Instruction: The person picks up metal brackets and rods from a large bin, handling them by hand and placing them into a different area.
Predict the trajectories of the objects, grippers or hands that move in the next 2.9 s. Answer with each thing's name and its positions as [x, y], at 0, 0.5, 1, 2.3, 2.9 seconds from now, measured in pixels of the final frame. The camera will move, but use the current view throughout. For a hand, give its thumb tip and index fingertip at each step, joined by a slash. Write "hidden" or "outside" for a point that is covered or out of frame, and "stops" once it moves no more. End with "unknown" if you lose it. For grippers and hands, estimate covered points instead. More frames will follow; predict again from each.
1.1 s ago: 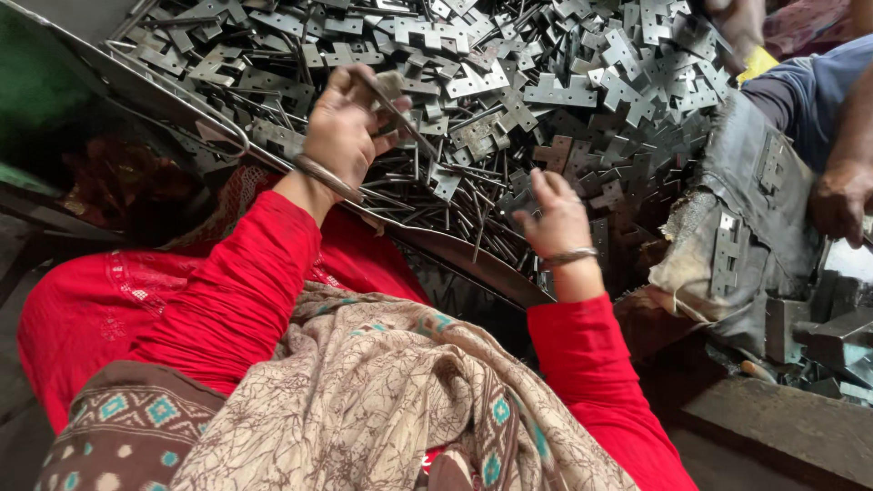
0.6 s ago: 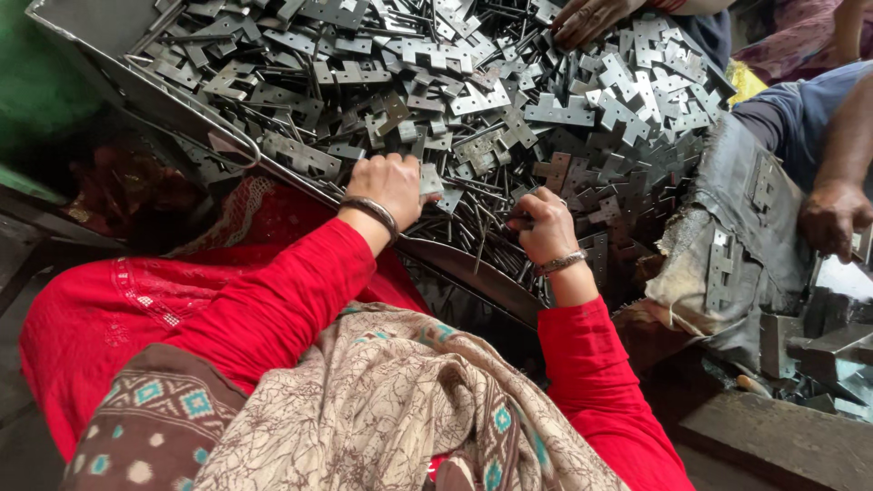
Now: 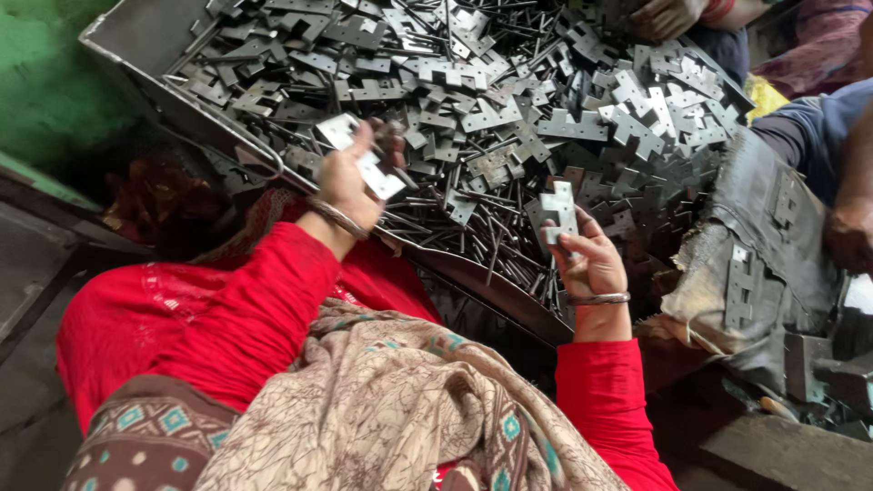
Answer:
thin metal rods: [391, 153] [371, 166] [355, 177] hidden [395, 168]
notched steel hinge plate: [558, 213] [494, 200] hidden [771, 306] [771, 306]
shiny notched hinge plate: [360, 155] [476, 195] hidden [751, 300] [751, 300]
shiny notched hinge plate: hidden hidden hidden [431, 217] [359, 162]
left hand: [377, 130]/[383, 130] [479, 220]/[476, 191] [355, 175]/[357, 168] [413, 213]/[414, 211] [373, 129]/[383, 134]
right hand: [567, 236]/[575, 205] [504, 235]/[505, 202] [826, 309]/[856, 292] [536, 237]/[537, 210] [602, 204]/[614, 193]

